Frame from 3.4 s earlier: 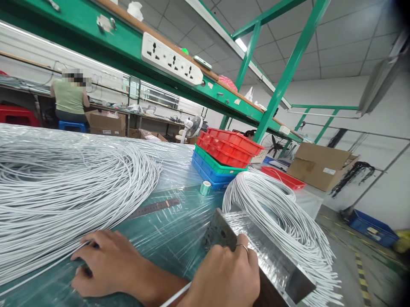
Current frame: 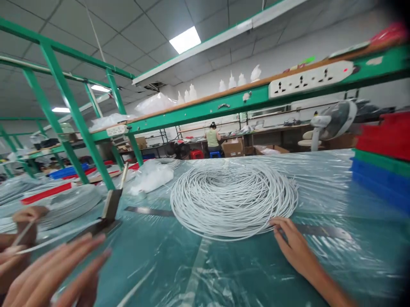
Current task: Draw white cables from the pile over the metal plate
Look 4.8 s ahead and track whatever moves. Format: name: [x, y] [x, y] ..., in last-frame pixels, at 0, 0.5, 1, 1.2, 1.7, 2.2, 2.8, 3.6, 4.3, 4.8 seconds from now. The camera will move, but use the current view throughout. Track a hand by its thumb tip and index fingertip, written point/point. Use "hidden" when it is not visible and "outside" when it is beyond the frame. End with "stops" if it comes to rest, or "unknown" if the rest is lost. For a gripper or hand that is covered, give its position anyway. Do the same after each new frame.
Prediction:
white cable: hidden hidden [321, 257] [345, 272] [343, 300] outside outside outside outside outside
right hand: [275, 229]/[266, 226] [275, 226]/[269, 229] [265, 224]/[265, 223] [264, 225]/[264, 224] [267, 229]/[270, 233] [263, 234]/[267, 234] [263, 240]/[265, 236] [265, 236]/[266, 235] [267, 236]/[265, 233] [266, 237]/[263, 232]

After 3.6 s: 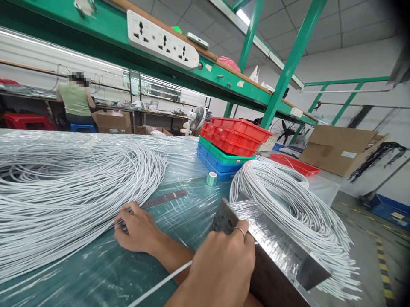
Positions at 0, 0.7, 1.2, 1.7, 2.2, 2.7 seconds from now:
white cable: [168, 279] [176, 287] [177, 291] [178, 288] [182, 289] [181, 290]
left hand: [231, 256]/[243, 249] [250, 252]/[245, 245] [248, 254]/[242, 247] [244, 256]/[243, 243] [245, 255]/[247, 241] [247, 252]/[243, 249]

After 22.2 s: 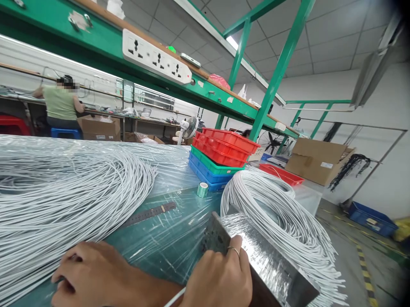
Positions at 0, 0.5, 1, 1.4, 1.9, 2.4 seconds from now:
left hand: [231, 259]/[236, 252] [233, 262]/[238, 250] [236, 262]/[239, 249] [236, 262]/[239, 252] [234, 262]/[241, 248] [236, 261]/[242, 246]

